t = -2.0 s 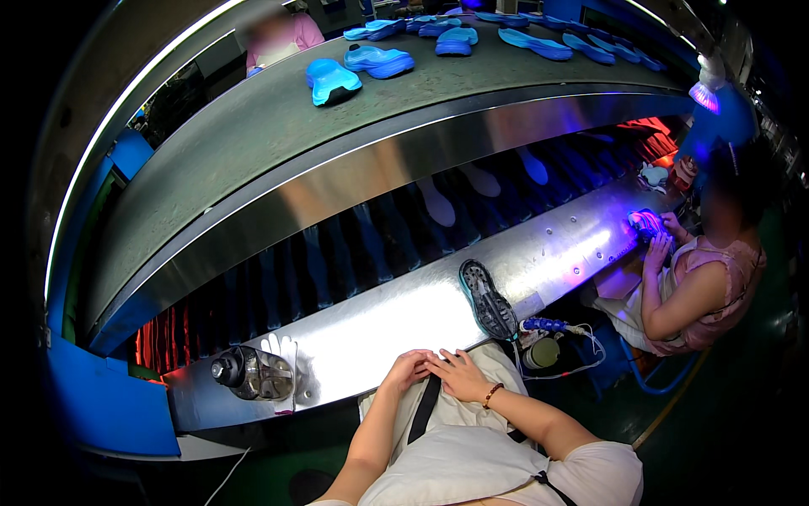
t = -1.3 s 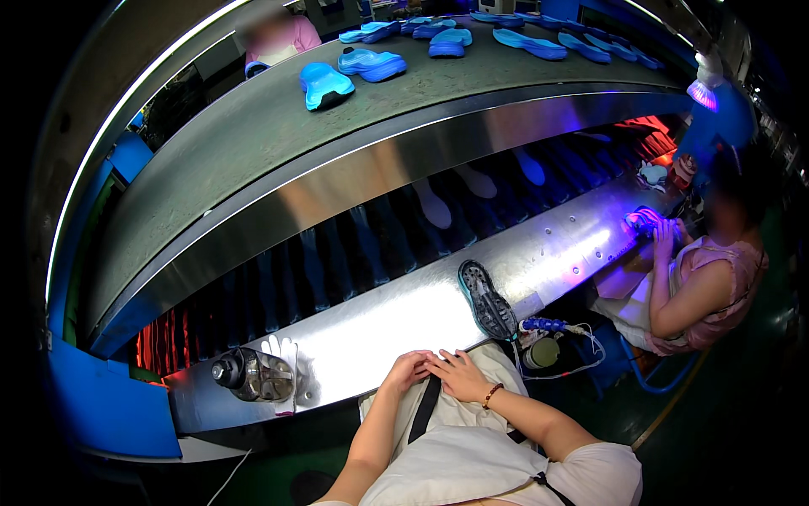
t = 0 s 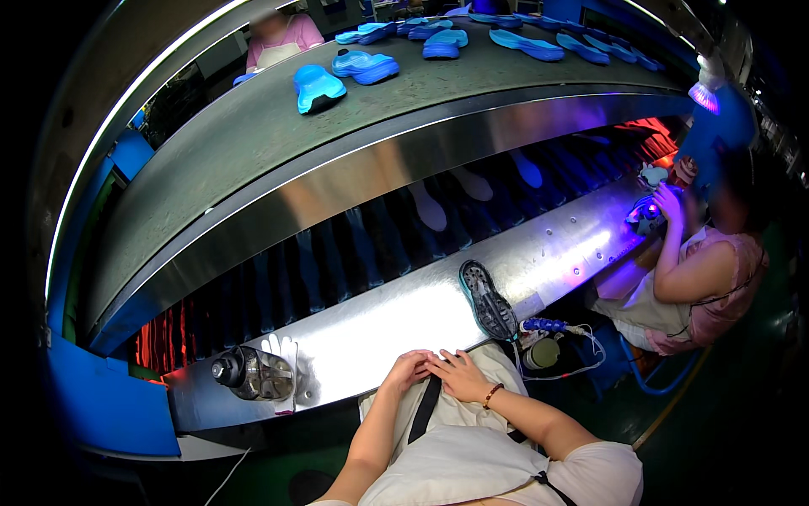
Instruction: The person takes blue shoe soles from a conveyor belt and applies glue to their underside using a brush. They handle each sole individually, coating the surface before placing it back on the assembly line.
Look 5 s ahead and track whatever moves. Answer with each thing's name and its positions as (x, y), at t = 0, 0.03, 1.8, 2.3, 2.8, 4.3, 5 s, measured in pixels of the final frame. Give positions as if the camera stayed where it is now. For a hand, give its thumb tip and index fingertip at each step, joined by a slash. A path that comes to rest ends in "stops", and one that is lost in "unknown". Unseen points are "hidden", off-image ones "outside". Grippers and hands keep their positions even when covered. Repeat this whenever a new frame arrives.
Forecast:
left hand: (424, 355)/(429, 353) (424, 355)/(430, 353) (430, 354)/(438, 350) (433, 351)/(439, 350) (434, 348)/(440, 349) (445, 347)/(447, 349) (445, 346)/(450, 348)

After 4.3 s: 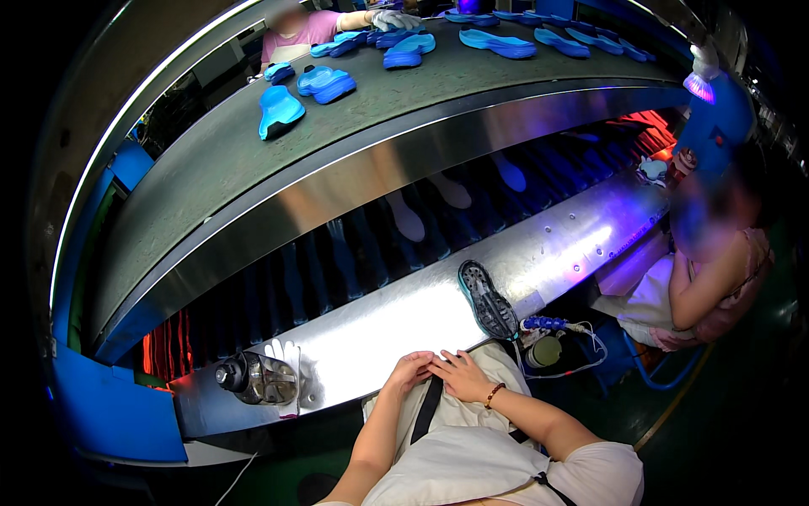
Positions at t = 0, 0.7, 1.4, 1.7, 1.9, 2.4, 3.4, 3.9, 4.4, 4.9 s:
light blue shoe sole: (279, 111) (279, 111) (279, 111) (279, 111) (279, 111) (279, 111) (270, 115) (290, 100) (364, 70) (401, 63)
blue shoe sole with black toe tip: (326, 83) (326, 83) (326, 83) (326, 83) (326, 83) (326, 83) (326, 83) (333, 81) (398, 63) (437, 59)
blue shoe sole with dark heel: (408, 51) (408, 51) (408, 51) (408, 51) (408, 51) (408, 51) (408, 51) (408, 51) (433, 48) (457, 45)
left hand: (429, 354)/(432, 356) (429, 354)/(435, 355) (429, 352)/(436, 355) (431, 353)/(437, 355) (430, 353)/(436, 354) (392, 300)/(392, 293) (279, 128)/(221, 130) (296, 120)/(255, 118) (362, 96)/(324, 78) (402, 89)/(358, 72)

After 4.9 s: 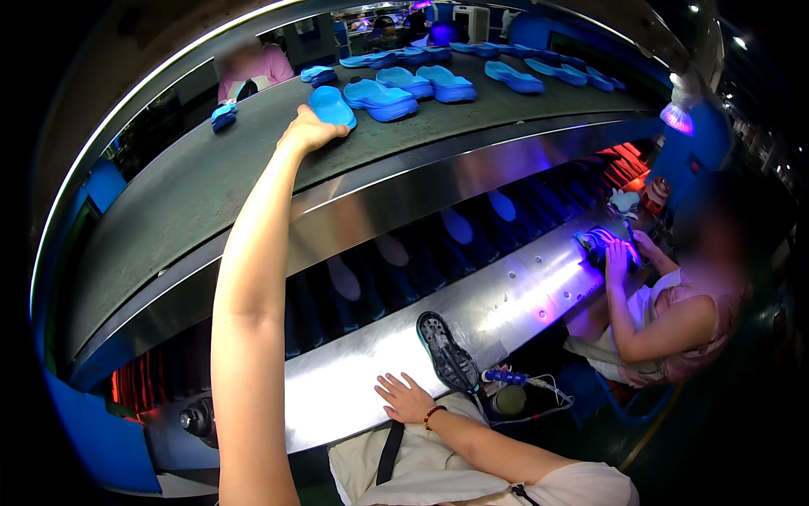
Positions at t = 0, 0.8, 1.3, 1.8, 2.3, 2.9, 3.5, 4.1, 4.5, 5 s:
light blue shoe sole: (331, 109) (282, 145) (282, 145) (282, 145) (282, 145) (282, 145) (282, 145) hidden hidden hidden
blue shoe sole with black toe tip: (380, 99) (370, 107) (356, 106) (392, 109) (313, 128) (290, 206) (331, 439) (345, 423) (344, 420) (344, 409)
blue shoe sole with dark heel: (404, 82) (394, 91) (394, 91) (432, 96) (434, 94) (434, 94) hidden hidden hidden hidden
blue shoe sole with dark heel: (446, 83) (436, 91) (436, 91) (473, 103) (476, 101) (476, 101) hidden hidden hidden hidden
black glue brush with hose: (469, 382) (469, 382) (469, 382) (469, 382) (469, 382) (469, 382) (457, 379) (444, 338) (450, 342) (452, 341)
left hand: (344, 131)/(303, 109) (326, 126)/(307, 93) (391, 124)/(365, 113) (401, 128)/(383, 117) (335, 142)/(313, 134) (251, 267)/(262, 244) (320, 443)/(348, 433) (335, 427)/(358, 414) (333, 421)/(358, 411) (339, 409)/(356, 396)
right hand: (387, 408)/(378, 387) (384, 413)/(374, 392) (385, 416)/(374, 395) (380, 417)/(370, 397) (380, 411)/(372, 390) (468, 390)/(438, 397) (474, 366)/(464, 360) (454, 322)/(454, 321) (462, 326)/(460, 327) (465, 323)/(464, 325)

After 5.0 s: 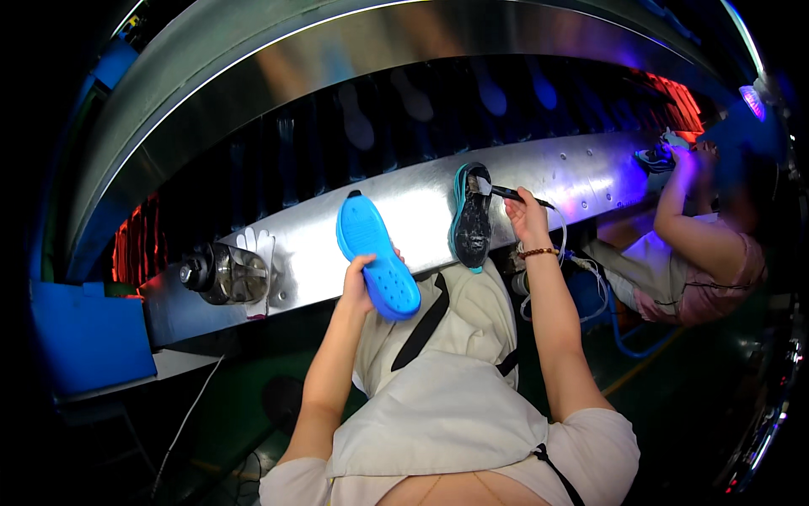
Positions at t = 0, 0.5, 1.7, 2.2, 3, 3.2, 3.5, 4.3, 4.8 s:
blue shoe sole with black toe tip: (375, 257) (388, 234) (410, 229) (396, 229) (379, 210) (354, 206) (332, 199) (395, 162) (457, 244)
black glue brush with hose: (512, 195) (488, 193) (425, 227) (457, 194) (474, 260) (466, 252) (468, 262) (470, 271) (500, 280)
left hand: (372, 254)/(391, 243) (360, 225)/(402, 218) (357, 216)/(407, 195) (334, 214)/(408, 201) (308, 216)/(403, 187) (289, 222)/(377, 173) (263, 226)/(346, 157) (341, 207)/(397, 182) (412, 229)/(439, 234)
right hand: (518, 187)/(515, 189) (509, 198)/(493, 180) (410, 226)/(409, 208) (440, 210)/(432, 196) (457, 267)/(442, 250) (457, 264)/(446, 247) (467, 267)/(457, 248) (463, 284)/(452, 266) (493, 306)/(477, 293)

